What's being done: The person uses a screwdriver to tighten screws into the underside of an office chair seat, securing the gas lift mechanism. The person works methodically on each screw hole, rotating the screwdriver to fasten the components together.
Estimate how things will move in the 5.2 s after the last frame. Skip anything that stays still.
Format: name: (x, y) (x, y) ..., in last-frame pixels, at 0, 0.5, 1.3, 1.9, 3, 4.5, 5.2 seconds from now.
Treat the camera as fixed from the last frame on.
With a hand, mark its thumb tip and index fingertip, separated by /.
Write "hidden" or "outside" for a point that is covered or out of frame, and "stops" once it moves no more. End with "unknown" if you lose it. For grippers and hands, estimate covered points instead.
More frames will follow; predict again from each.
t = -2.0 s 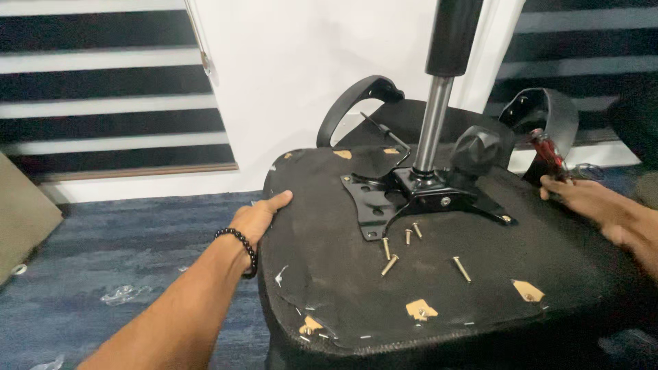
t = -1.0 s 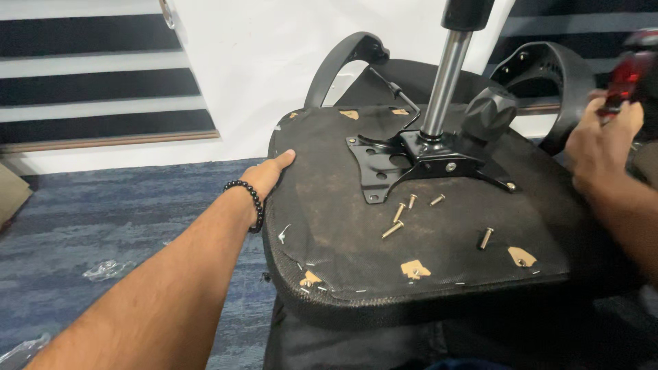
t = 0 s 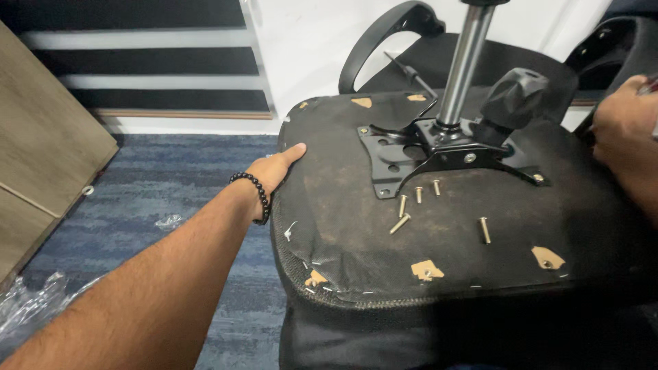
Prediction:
red and black screwdriver: (649, 87) hidden hidden hidden (615, 89) (585, 75) (575, 80)
black office chair seat with gas lift mechanism: (447, 195) (445, 198) (437, 193) (433, 198) (435, 198) (417, 193) (417, 193)
left hand: (302, 145)/(308, 165) (305, 146)/(310, 162) (302, 144)/(297, 167) (301, 156)/(299, 184) (463, 147)/(407, 134) (525, 164)/(510, 149) (521, 163)/(507, 153)
right hand: (610, 99)/(616, 96) (595, 100)/(596, 101) (574, 104)/(567, 110) (565, 105)/(556, 113) (610, 104)/(598, 106) (633, 38)/(576, 68) (643, 38)/(566, 54)

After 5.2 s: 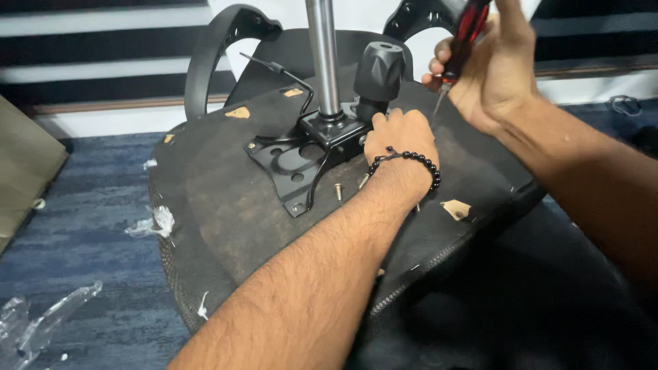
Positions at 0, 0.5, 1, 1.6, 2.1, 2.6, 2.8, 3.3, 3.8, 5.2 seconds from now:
red and black screwdriver: (460, 49) (470, 53) (461, 56) (465, 35) (456, 44) (460, 45) (464, 45) (462, 45) (460, 50) (462, 44)
right hand: outside/(449, 19) outside/(468, 33) (526, 3)/(454, 38) outside/(465, 30) outside/(452, 36) outside/(455, 40) outside/(459, 38) (521, 4)/(455, 46) (520, 3)/(456, 47) outside/(465, 38)

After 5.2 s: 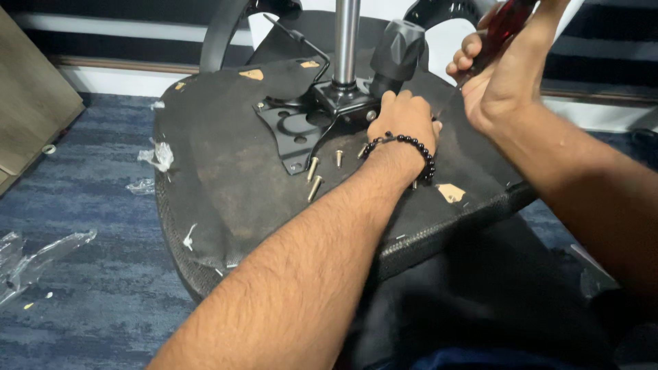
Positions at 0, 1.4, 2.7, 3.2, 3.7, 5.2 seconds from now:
red and black screwdriver: (491, 43) (494, 54) (486, 47) (478, 33) (502, 37) (507, 31)
left hand: (439, 130)/(424, 118) (442, 133)/(432, 120) (450, 109)/(444, 110) (441, 110)/(435, 106) (436, 129)/(437, 109) (448, 111)/(437, 103)
right hand: (573, 5)/(495, 38) (568, 3)/(498, 35) (542, 22)/(477, 43) (469, 58)/(452, 62) (511, 49)/(483, 47) (503, 46)/(507, 36)

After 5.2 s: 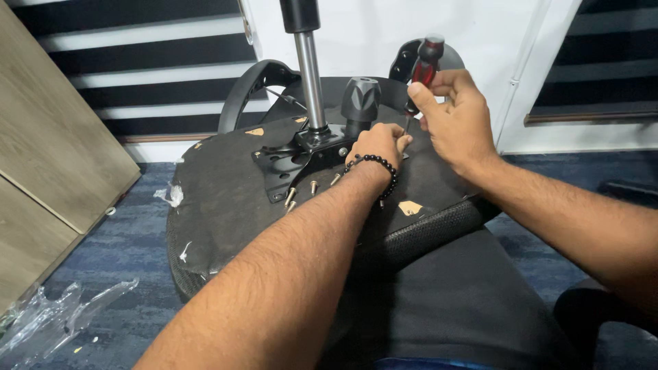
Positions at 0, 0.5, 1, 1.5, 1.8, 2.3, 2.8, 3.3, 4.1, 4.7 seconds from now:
red and black screwdriver: (421, 78) (409, 80) (415, 78) (424, 77) (427, 75) (421, 75) (409, 74) stops
left hand: (409, 141)/(403, 137) (399, 151)/(402, 145) (389, 155)/(389, 149) (402, 156)/(387, 146) (398, 153)/(388, 145) (392, 152)/(387, 142) (399, 154)/(387, 141) (396, 158)/(385, 146) (391, 164)/(383, 148) (402, 156)/(386, 142)
right hand: (415, 88)/(427, 81) (406, 98)/(407, 91) (413, 93)/(414, 84) (414, 90)/(421, 85) (416, 87)/(425, 77) (418, 88)/(412, 83) (409, 89)/(406, 78) (410, 85)/(401, 80) (395, 96)/(414, 84) (395, 100)/(410, 91)

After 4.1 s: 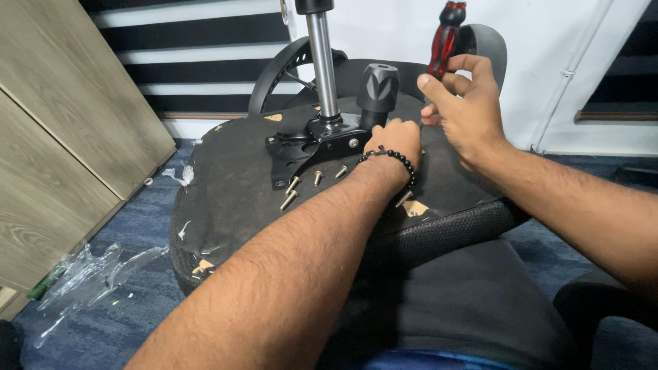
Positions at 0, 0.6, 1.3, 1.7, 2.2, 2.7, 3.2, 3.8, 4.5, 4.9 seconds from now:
red and black screwdriver: (439, 58) (444, 56) (445, 54) (460, 58) (419, 60) (431, 53) (420, 53) (440, 50) (443, 56) (452, 49)
left hand: (417, 153)/(409, 136) (429, 145)/(413, 129) (415, 141)/(412, 127) (413, 140)/(409, 126) (410, 144)/(407, 125) (409, 154)/(404, 127) (422, 138)/(414, 135) stops
right hand: (426, 79)/(449, 65) (425, 83)/(444, 74) (416, 97)/(435, 80) (422, 95)/(435, 73) (408, 102)/(409, 102) (410, 105)/(422, 101) (415, 101)/(410, 110) (420, 97)/(421, 102) (416, 103)/(431, 102) (428, 95)/(423, 98)

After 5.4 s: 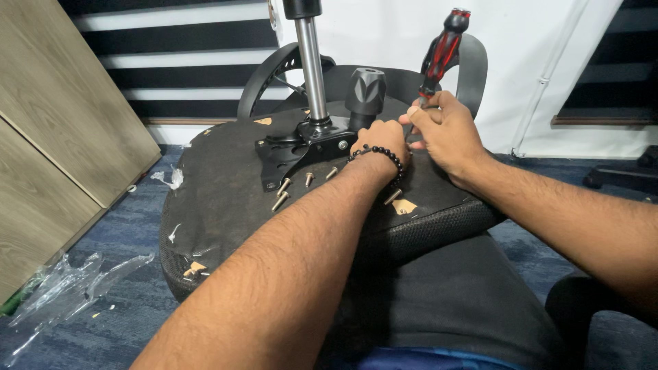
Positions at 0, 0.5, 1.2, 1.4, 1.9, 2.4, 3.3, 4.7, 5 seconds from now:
red and black screwdriver: (438, 66) (430, 63) (423, 59) (430, 57) (442, 64) (433, 62) stops
right hand: (413, 108)/(417, 109) (404, 117)/(406, 105) (408, 109)/(408, 112) (409, 105)/(406, 112) (410, 102)/(405, 111) (407, 109)/(407, 99) (410, 112)/(411, 103) (402, 105)/(407, 87) (407, 106)/(420, 102)

